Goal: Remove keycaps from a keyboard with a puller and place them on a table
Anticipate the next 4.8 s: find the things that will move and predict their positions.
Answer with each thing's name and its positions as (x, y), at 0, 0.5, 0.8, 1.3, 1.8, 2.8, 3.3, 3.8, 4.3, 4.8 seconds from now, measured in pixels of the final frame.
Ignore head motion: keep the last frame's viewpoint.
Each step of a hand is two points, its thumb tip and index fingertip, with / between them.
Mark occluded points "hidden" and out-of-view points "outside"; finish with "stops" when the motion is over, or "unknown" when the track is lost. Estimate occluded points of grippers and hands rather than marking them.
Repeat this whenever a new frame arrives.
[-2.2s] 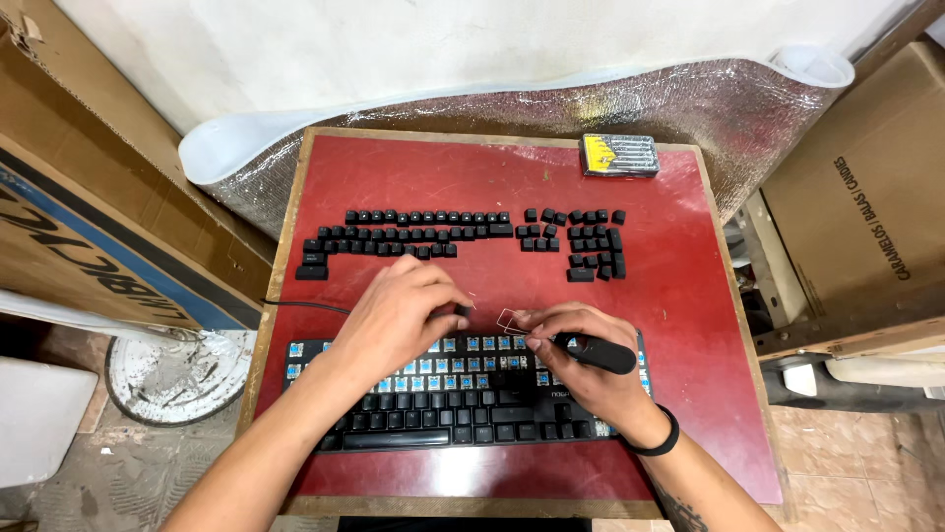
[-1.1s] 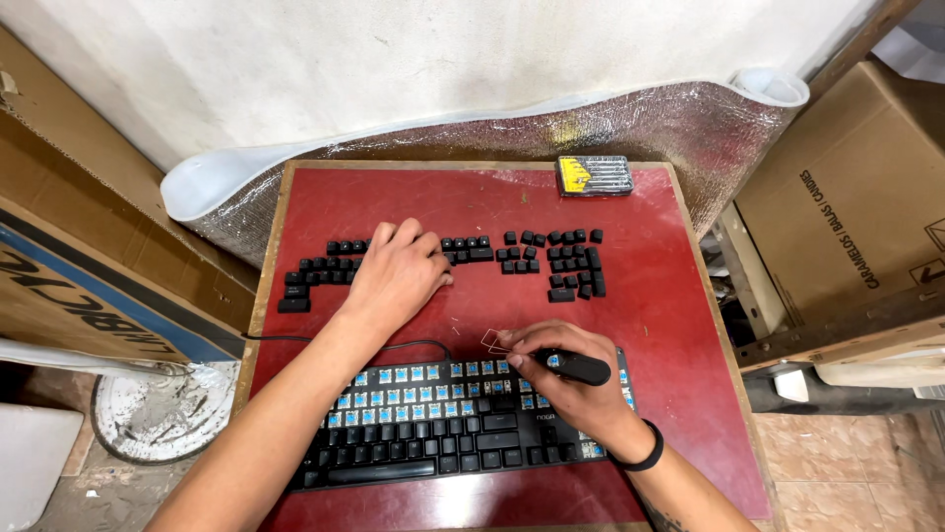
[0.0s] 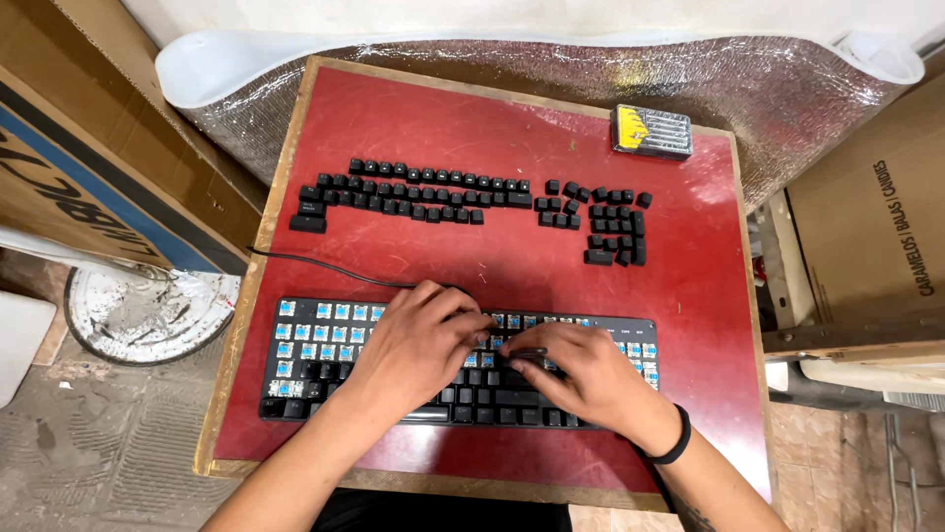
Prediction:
black-handled wire keycap puller: (526, 353) (534, 352) (563, 333) (594, 341) (619, 307) (574, 328) (587, 327) (625, 319) (624, 308) (621, 310)
left hand: (481, 332)/(480, 330) (480, 336)/(480, 334) (493, 343)/(492, 330) (500, 353)/(498, 340) (506, 342)/(493, 333) (527, 354)/(511, 353) (533, 347)/(510, 352) (520, 339)/(502, 342) (491, 363)/(496, 354) (503, 361)/(499, 359)
right hand: (516, 359)/(509, 356) (520, 352)/(509, 356) (540, 344)/(525, 340) (536, 342)/(547, 344) (570, 331)/(586, 326) (527, 359)/(573, 356) (528, 356)/(579, 361) (553, 332)/(608, 350) (551, 320)/(606, 337) (551, 322)/(605, 341)

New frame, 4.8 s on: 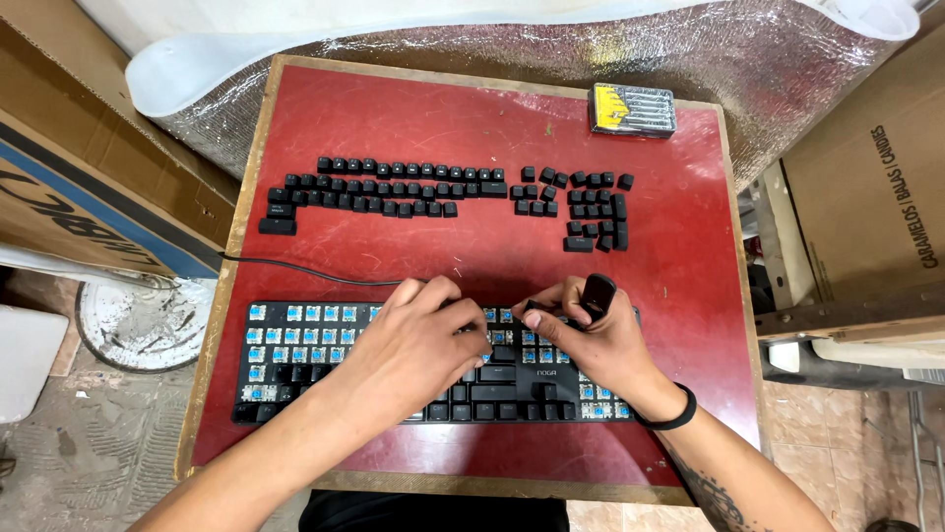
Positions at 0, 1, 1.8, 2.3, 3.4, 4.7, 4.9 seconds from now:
black-handled wire keycap puller: (595, 299) (572, 314) (559, 332) (548, 341) (577, 301) stops
small black keycap: hidden (485, 327) (458, 261) (469, 213) (461, 210) stops
wide black keycap: (502, 353) (502, 353) (502, 353) (502, 353) (502, 353) (502, 337) (508, 324)
left hand: (478, 357)/(474, 355) (484, 356)/(486, 323) (452, 268)/(443, 263) (465, 217)/(457, 205) (485, 371)/(481, 342) (488, 348)/(488, 333) (491, 339)/(496, 323)
right hand: (524, 315)/(579, 332) (513, 333)/(572, 339) (511, 330)/(565, 351) (505, 346)/(563, 347) (541, 308)/(571, 322) (548, 301)/(534, 318) (535, 309)/(526, 320)

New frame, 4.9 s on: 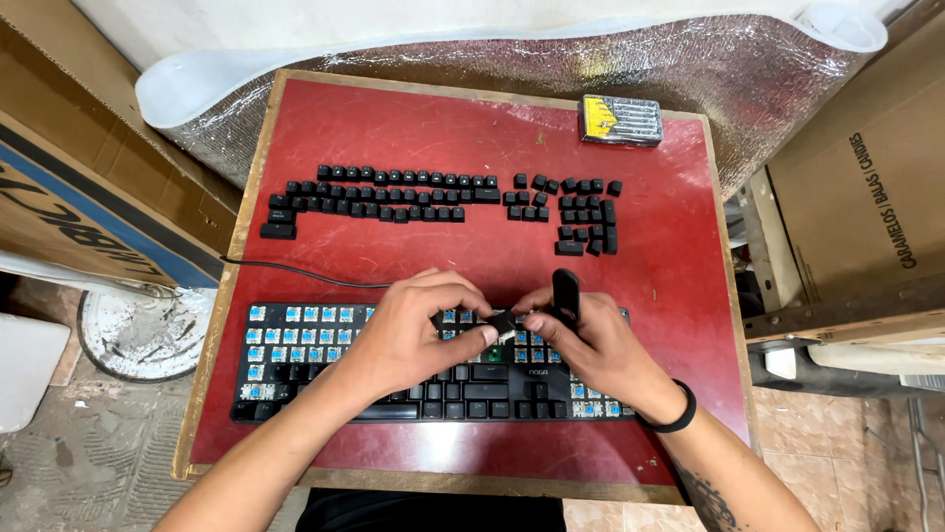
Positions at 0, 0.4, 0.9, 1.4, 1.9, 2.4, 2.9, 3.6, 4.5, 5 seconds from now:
black-handled wire keycap puller: (565, 297) (556, 312) (534, 340) (540, 348) (545, 316) (517, 353) (505, 359) (501, 363) (536, 314) (551, 290)
wide black keycap: (502, 321) (510, 319) (499, 320) (486, 307) (474, 300) (472, 293) (474, 294) (473, 294) (488, 319) (511, 309)
blue-stem keyboard switch: (506, 335) (513, 335) (516, 335) (518, 335) (518, 331) hidden hidden hidden (496, 355) (496, 355)
left hand: (485, 336)/(490, 320) (502, 335)/(505, 309) (506, 340)/(508, 316) (485, 320)/(499, 305) (486, 300)/(494, 291) (483, 294)/(490, 283) (485, 295)/(489, 283) (486, 296)/(490, 284) (490, 326)/(495, 304) (500, 316)/(509, 304)
right hand: (527, 305)/(519, 317) (511, 335)/(519, 316) (509, 334)/(516, 327) (514, 342)/(514, 329) (520, 327)/(517, 317) (507, 351)/(504, 350) (505, 359)/(510, 357) (521, 370)/(510, 355) (508, 332)/(517, 310) (517, 315)/(524, 295)

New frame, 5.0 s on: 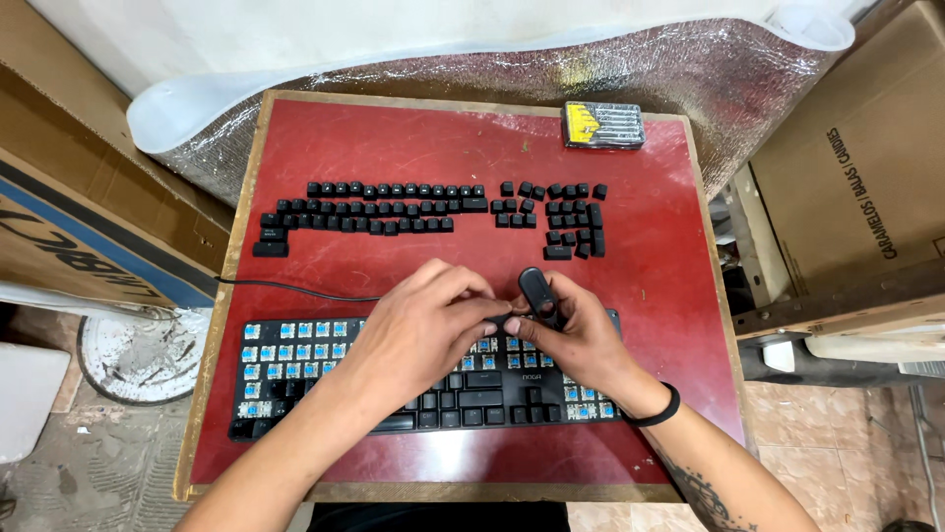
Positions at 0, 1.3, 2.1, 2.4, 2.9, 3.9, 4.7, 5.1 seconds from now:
black-handled wire keycap puller: (539, 297) (577, 266) (578, 247) (566, 257) (320, 344) (270, 364) (298, 352) (297, 362)
wide black keycap: (499, 318) (470, 225) stops
small black keycap: hidden hidden hidden hidden hidden (237, 400) (243, 384) (242, 381)
left hand: (488, 325)/(497, 312) (463, 232)/(456, 222) (280, 350)/(278, 342) (220, 402)/(238, 380) (231, 407)/(241, 395) (227, 405)/(238, 393) (267, 382)/(261, 360) (272, 376)/(245, 381)
right hand: (507, 322)/(513, 303) (535, 279)/(542, 274) (571, 258)/(554, 286) (533, 280)/(520, 275) (294, 372)/(283, 362) (240, 380)/(242, 384) (261, 371)/(256, 364) (266, 375)/(265, 366)

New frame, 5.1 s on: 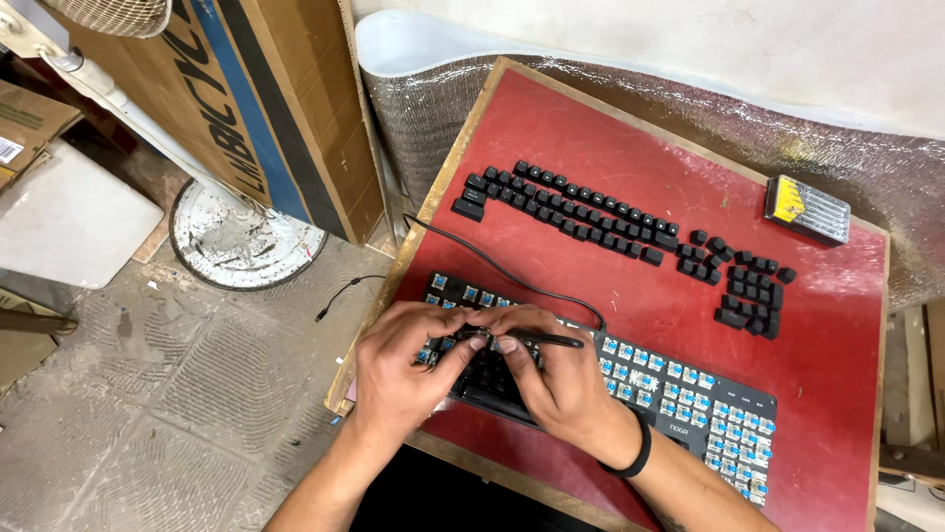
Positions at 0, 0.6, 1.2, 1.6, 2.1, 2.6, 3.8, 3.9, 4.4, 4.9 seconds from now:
black-handled wire keycap puller: (537, 337) (540, 340) (556, 313) (607, 277) (696, 242) (700, 239) (711, 240) (711, 239) (707, 239) (586, 280)
small black keycap: (472, 332) (470, 325) (458, 347) (447, 306) (501, 232) (502, 230) (491, 201) stops
left hand: (480, 335)/(458, 330) (480, 333)/(454, 337) (483, 370)/(465, 335) (457, 319)/(452, 303) (499, 248)/(501, 229) (500, 235)/(495, 228) (483, 223)/(488, 193) (485, 227)/(492, 198) (481, 227)/(483, 196) (452, 244)/(471, 224)
right hand: (509, 338)/(498, 328) (512, 338)/(495, 326) (516, 329)/(494, 327) (567, 298)/(544, 294) (651, 258)/(627, 250) (655, 252)/(631, 244) (656, 251)/(630, 239) (654, 252)/(631, 240) (655, 253)/(629, 241) (549, 298)/(538, 288)

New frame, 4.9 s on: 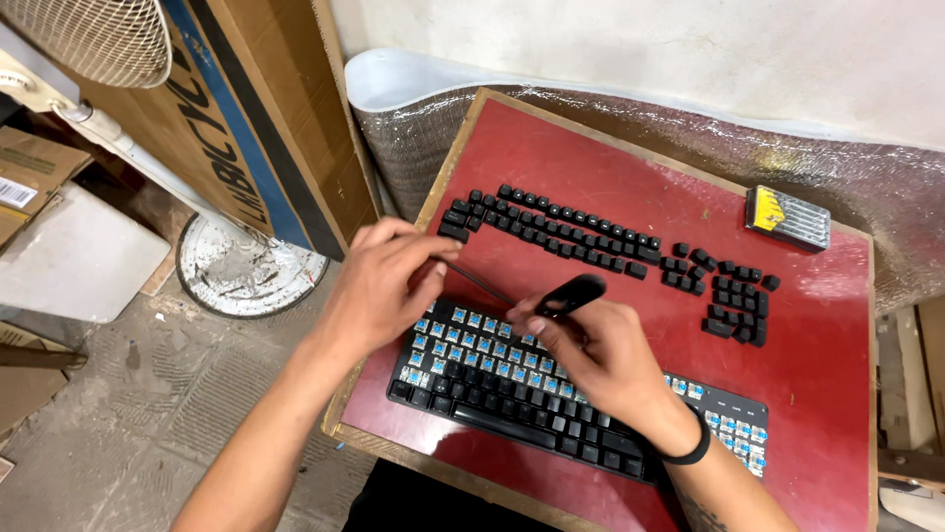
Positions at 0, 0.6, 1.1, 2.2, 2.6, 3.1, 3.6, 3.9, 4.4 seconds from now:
black-handled wire keycap puller: (564, 300) (469, 369) (476, 370) (523, 364) (549, 333) (552, 318) (558, 314) (569, 301) (577, 290)
small black keycap: hidden hidden (451, 380) (465, 359) (449, 330) (438, 378) (488, 347) (503, 347) (510, 339)
left hand: (439, 270)/(457, 250) (427, 365)/(443, 349) (428, 366)/(442, 351) (480, 376)/(469, 348) (459, 334)/(459, 320) (444, 382)/(443, 372) (485, 347)/(493, 334) (503, 347)/(513, 335) (514, 344)/(521, 326)
right hand: (530, 319)/(519, 309) (459, 380)/(458, 365) (467, 373)/(455, 370) (500, 365)/(491, 351) (518, 331)/(506, 324) (527, 321)/(515, 316) (507, 355)/(534, 345) (516, 344)/(546, 336) (518, 339)/(549, 329)

